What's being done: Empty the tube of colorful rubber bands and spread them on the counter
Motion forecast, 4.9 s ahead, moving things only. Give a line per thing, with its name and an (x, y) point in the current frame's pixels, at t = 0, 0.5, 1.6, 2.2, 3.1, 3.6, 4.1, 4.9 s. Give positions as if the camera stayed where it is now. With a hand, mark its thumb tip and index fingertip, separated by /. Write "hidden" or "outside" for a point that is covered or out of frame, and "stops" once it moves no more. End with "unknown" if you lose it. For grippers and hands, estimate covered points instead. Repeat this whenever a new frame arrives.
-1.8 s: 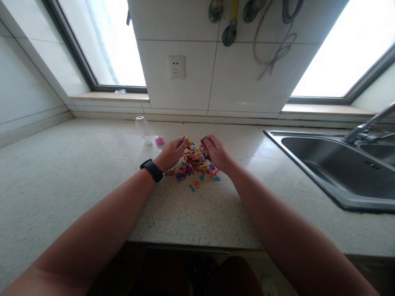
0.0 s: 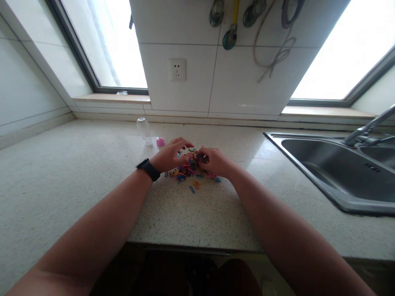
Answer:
left hand: (192, 156)/(193, 148) (194, 174)/(195, 155) (193, 165)/(195, 151) (187, 165)/(191, 159) (192, 148)/(197, 141) (191, 174)/(193, 158) (192, 163)/(193, 157) (190, 147)/(190, 147)
right hand: (200, 164)/(197, 158) (200, 151)/(198, 147) (200, 163)/(200, 150) (203, 166)/(200, 162) (203, 147)/(198, 143) (193, 177)/(194, 156) (199, 163)/(197, 155) (201, 147)/(204, 152)

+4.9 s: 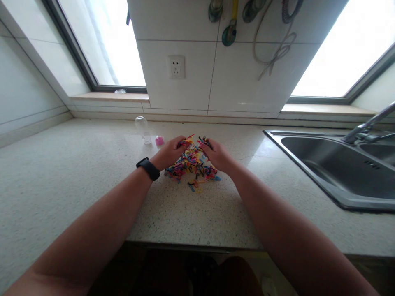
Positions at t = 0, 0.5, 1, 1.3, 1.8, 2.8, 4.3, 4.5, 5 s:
left hand: (190, 145)/(190, 145) (188, 140)/(183, 151) (186, 146)/(190, 143) (187, 147)/(191, 141) (191, 148)/(193, 143) (189, 150)/(194, 145) (189, 154)/(193, 151) (194, 162)/(195, 152) (194, 168)/(196, 155)
right hand: (200, 145)/(203, 150) (204, 140)/(208, 153) (204, 145)/(201, 142) (207, 147)/(198, 140) (201, 143)/(202, 147) (203, 143)/(198, 142) (200, 150)/(198, 148) (199, 152)/(199, 146) (195, 169)/(194, 155)

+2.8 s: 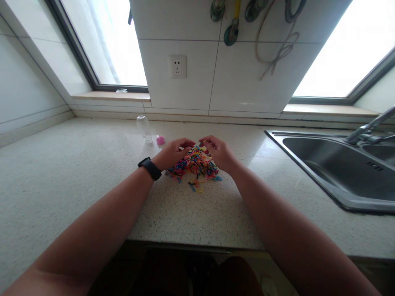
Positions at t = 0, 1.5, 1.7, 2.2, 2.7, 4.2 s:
left hand: (191, 149)/(195, 145) (190, 154)/(194, 151) (195, 162)/(196, 152) (195, 167)/(197, 155) (192, 159)/(195, 155) (192, 146)/(192, 146)
right hand: (204, 143)/(199, 142) (201, 149)/(199, 148) (200, 152)/(200, 146) (196, 169)/(195, 155) (198, 157)/(195, 154) (200, 146)/(200, 146)

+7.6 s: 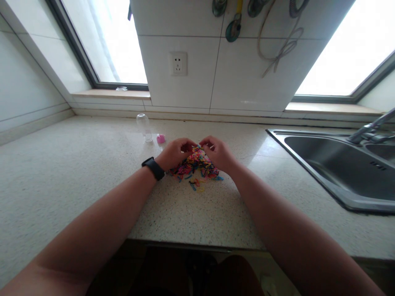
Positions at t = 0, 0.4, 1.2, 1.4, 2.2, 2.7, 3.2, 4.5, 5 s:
pile of colorful rubber bands: (196, 163) (194, 164) (195, 164) (192, 165) (194, 170) (191, 170) (194, 167) (205, 164) (152, 134)
left hand: (192, 153)/(196, 146) (188, 145)/(193, 140) (187, 138)/(191, 137) (191, 144)/(197, 146) (172, 157)/(175, 148) (188, 194)/(179, 154) (194, 188)/(189, 147) (211, 168)/(207, 166) (157, 127)/(156, 137)
right hand: (204, 147)/(200, 146) (202, 156)/(202, 144) (203, 143)/(200, 140) (196, 150)/(193, 144) (212, 165)/(218, 149) (193, 189)/(207, 154) (203, 160)/(205, 145) (243, 145)/(234, 145) (240, 143)/(231, 144)

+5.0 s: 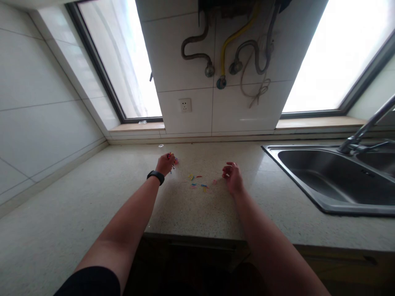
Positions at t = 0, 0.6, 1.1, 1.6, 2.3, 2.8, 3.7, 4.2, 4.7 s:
pile of colorful rubber bands: (170, 160) (163, 157) (167, 167) (167, 171) (168, 172) stops
left hand: (173, 155)/(172, 162) (166, 151)/(167, 153) (168, 158)/(167, 154) (167, 161)/(167, 158) (165, 160)/(167, 157) (166, 165)/(171, 161) (169, 163)/(172, 163) unknown

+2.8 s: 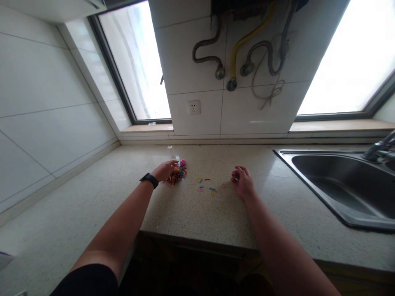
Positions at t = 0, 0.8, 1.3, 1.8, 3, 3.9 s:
right hand: (238, 168)/(237, 168) (237, 168)/(237, 168) (236, 168)/(236, 168) (235, 168)/(234, 169) (216, 195)/(209, 192) (222, 178)/(218, 176)

